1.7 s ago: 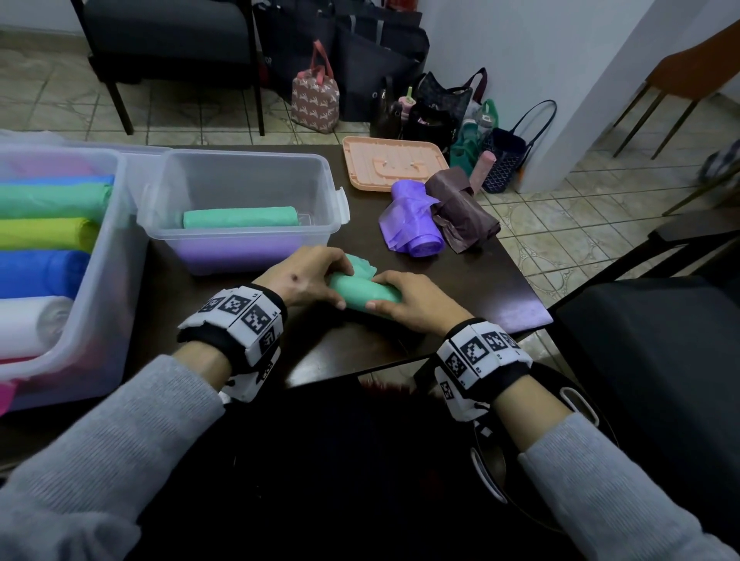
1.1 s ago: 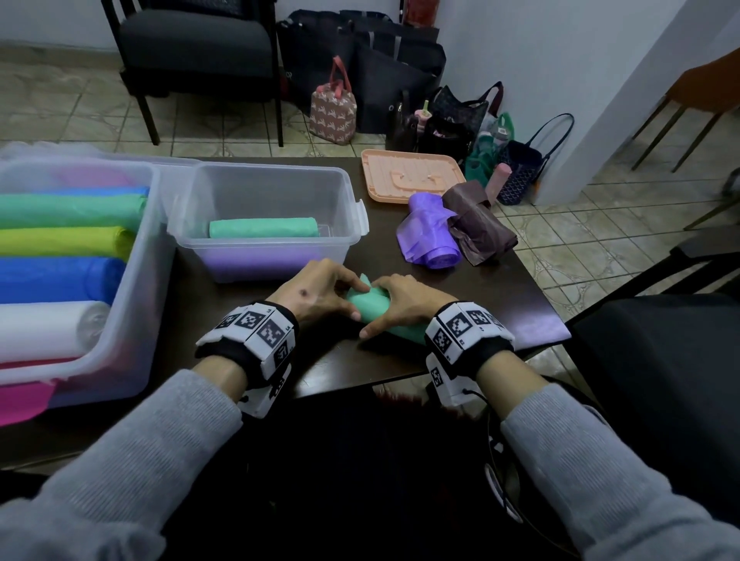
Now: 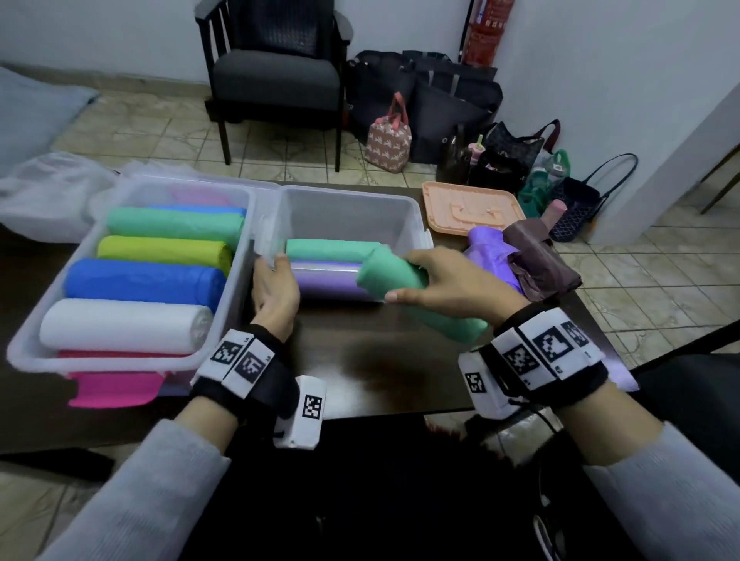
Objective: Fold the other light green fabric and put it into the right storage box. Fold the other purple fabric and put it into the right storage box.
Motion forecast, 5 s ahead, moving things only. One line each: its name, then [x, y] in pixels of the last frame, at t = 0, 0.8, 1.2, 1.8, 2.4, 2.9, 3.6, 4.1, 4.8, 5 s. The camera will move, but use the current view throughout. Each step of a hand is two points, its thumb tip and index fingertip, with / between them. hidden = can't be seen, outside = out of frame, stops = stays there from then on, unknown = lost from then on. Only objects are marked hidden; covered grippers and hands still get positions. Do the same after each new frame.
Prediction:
light green fabric roll: [414, 291] [329, 247] [311, 244] [335, 247] [320, 246] [340, 251] stops
purple fabric roll: [491, 252] [491, 252] [491, 252] [491, 252] [491, 252] [491, 252] [486, 267] [460, 297] [471, 319] [470, 310]
left hand: [280, 249]/[280, 256] [276, 272]/[282, 277] [275, 261]/[280, 267] [276, 259]/[284, 270] [275, 257]/[282, 268] [316, 277]/[278, 286] [454, 337]/[431, 303] [454, 337]/[424, 302] [459, 294]/[451, 298] [462, 277]/[448, 278]
right hand: [384, 294]/[393, 278] [313, 252]/[325, 241] [311, 265]/[313, 232] [345, 235]/[357, 225] [327, 254]/[332, 233] [412, 237]/[409, 226] [489, 302]/[481, 274] [486, 286]/[480, 270] [502, 329]/[500, 294] [495, 350]/[505, 308]

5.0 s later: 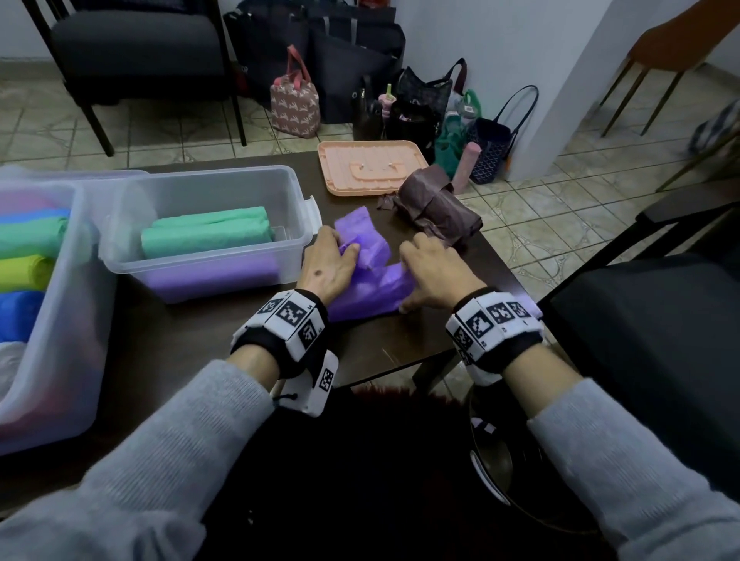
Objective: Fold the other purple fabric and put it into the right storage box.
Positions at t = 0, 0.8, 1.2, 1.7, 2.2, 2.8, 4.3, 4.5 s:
purple fabric roll: [368, 274] [377, 275] [367, 292] [380, 284] [374, 274] [369, 303] stops
left hand: [353, 242]/[342, 245] [355, 196]/[350, 209] [366, 285]/[346, 283] [379, 237]/[371, 246] [374, 168]/[342, 171] [381, 293]/[359, 252] [371, 286]/[367, 241] [355, 277]/[364, 263]
right hand: [400, 309]/[404, 265] [384, 351]/[371, 308] [390, 348]/[370, 306] [392, 349]/[375, 307] [405, 350]/[384, 322] [397, 353]/[371, 322] [378, 349]/[368, 314] [374, 334]/[364, 306]

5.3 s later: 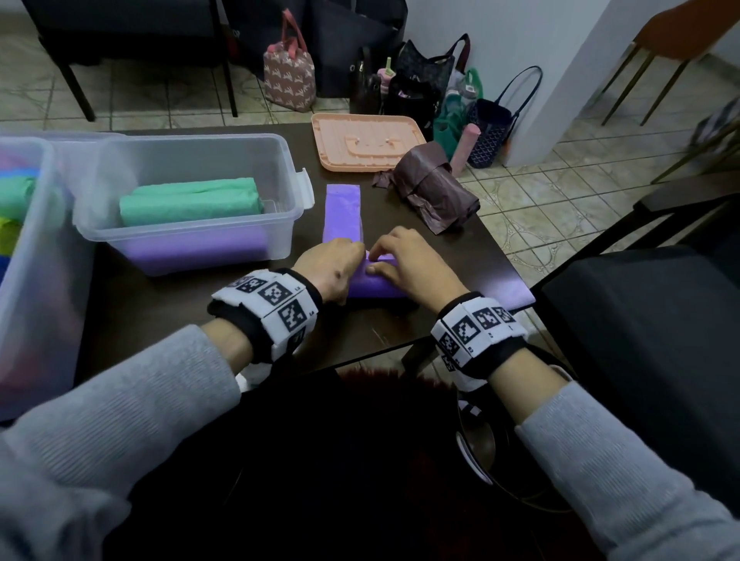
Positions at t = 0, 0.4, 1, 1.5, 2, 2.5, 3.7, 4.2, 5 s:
purple fabric roll: [361, 272] [356, 283] [359, 276] [358, 283] [349, 264] [348, 271] [340, 273] [195, 158] [144, 167]
left hand: [340, 301]/[355, 261] [335, 303]/[352, 277] [341, 294]/[358, 265] [333, 276]/[346, 256] [329, 290]/[344, 247] [325, 286]/[333, 247] [240, 208]/[229, 241] [134, 232]/[105, 221] [144, 247]/[104, 237]
right hand: [368, 267]/[372, 256] [376, 310]/[368, 275] [366, 308]/[367, 265] [358, 284]/[360, 265] [349, 280]/[360, 259] [353, 286]/[352, 263] [325, 285]/[322, 259] [186, 177]/[190, 149] [146, 174]/[129, 131]

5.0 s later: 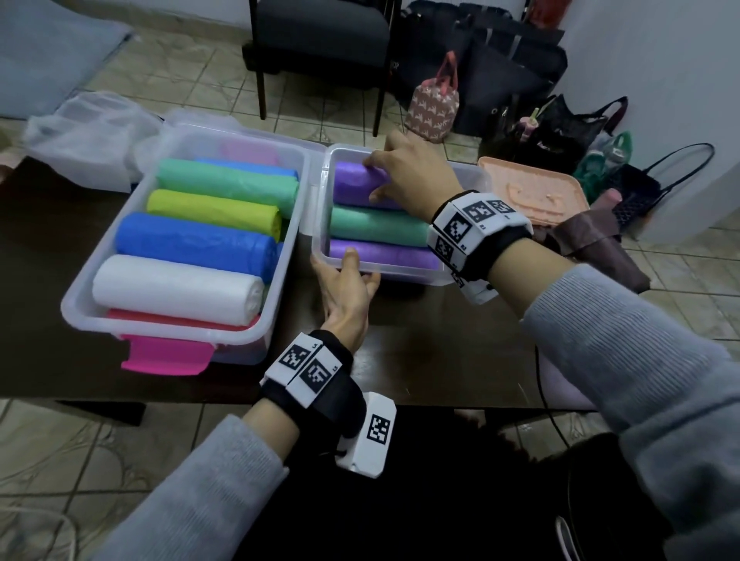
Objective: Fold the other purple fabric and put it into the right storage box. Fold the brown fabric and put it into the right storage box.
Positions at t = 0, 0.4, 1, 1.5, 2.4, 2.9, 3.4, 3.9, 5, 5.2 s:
purple fabric roll: [364, 185] [362, 184] [373, 187] [387, 191] stops
brown fabric roll: [598, 246] [598, 246] [598, 246] [598, 246] [580, 237] [579, 250] [551, 254] [534, 288] [550, 297] [542, 305]
left hand: [354, 253]/[320, 235] [357, 253]/[323, 231] [357, 252]/[323, 232] [357, 237]/[331, 231] [538, 310]/[506, 279] [535, 345]/[514, 295] [535, 346]/[514, 296] [501, 275]/[469, 283] [586, 203]/[567, 205] [543, 280]/[509, 270]
right hand: [370, 193]/[366, 155] [384, 187]/[362, 161] [420, 203]/[383, 165] [478, 222]/[467, 229] [607, 241]/[604, 228] [599, 267]/[616, 269] [551, 311]/[568, 272] [521, 351]/[536, 307] [552, 402]/[533, 360] [548, 401]/[528, 353]

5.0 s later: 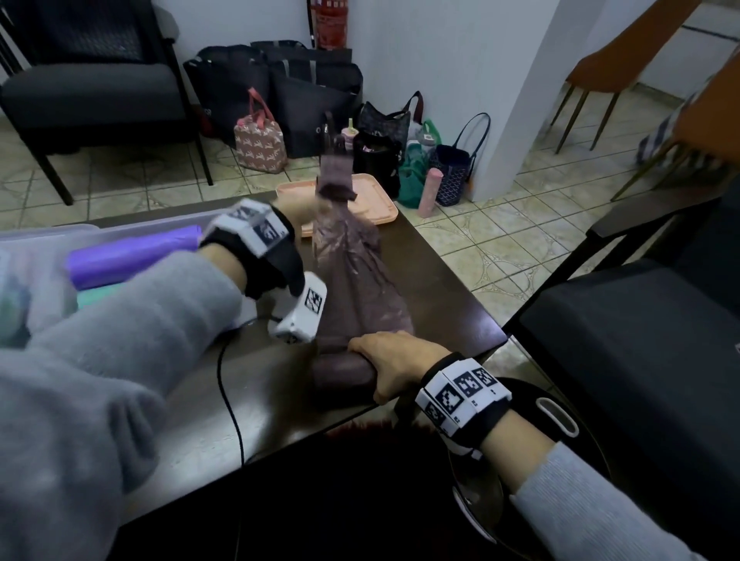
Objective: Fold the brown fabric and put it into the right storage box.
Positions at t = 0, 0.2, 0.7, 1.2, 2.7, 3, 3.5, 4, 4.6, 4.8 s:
brown fabric roll: [353, 295] [356, 302] [368, 297] [356, 302] [347, 299] [343, 296] [349, 301] [343, 305] stops
left hand: [334, 204]/[327, 209] [341, 282]/[317, 282] [387, 387]/[384, 331] [358, 390]/[372, 342] [336, 360]/[332, 331] [340, 332]/[331, 336] [327, 360]/[348, 313] [328, 365]/[341, 335] [329, 330]/[339, 308] [328, 326]/[328, 322]
right hand: [375, 395]/[352, 361] [373, 395]/[347, 357] [410, 286]/[407, 280] [373, 257]/[388, 253] [354, 365]/[358, 336] [358, 338]/[362, 328] [366, 320]/[363, 312] [350, 366]/[356, 332] [355, 330]/[361, 308] [349, 327]/[351, 308]

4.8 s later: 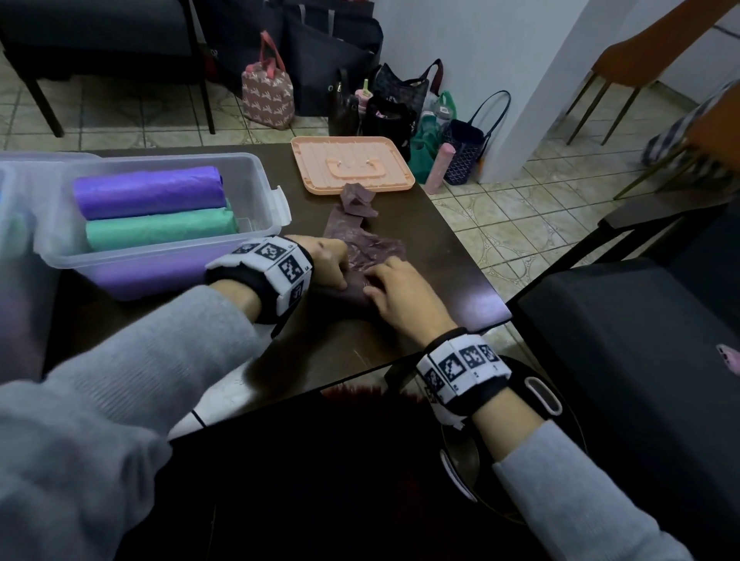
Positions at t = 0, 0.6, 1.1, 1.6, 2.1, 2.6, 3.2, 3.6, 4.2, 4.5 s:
brown fabric roll: [358, 264] [358, 276] [365, 292] [351, 300] [343, 304] [343, 306] [350, 290] [355, 276] [344, 280] [340, 294]
left hand: [341, 285]/[340, 282] [337, 305]/[351, 275] [342, 299]/[357, 275] [343, 293]/[347, 292] [352, 280]/[349, 248] [357, 271]/[356, 243] [345, 319]/[350, 281] [345, 284]/[352, 258] [329, 297]/[342, 278] [323, 297]/[331, 277]
right hand: [362, 287]/[365, 270] [360, 310]/[365, 287] [373, 296]/[375, 292] [359, 334]/[357, 286] [362, 340]/[354, 301] [360, 335]/[355, 303] [362, 295]/[360, 285] [366, 265]/[370, 281] [339, 295]/[349, 272] [339, 325]/[345, 291]

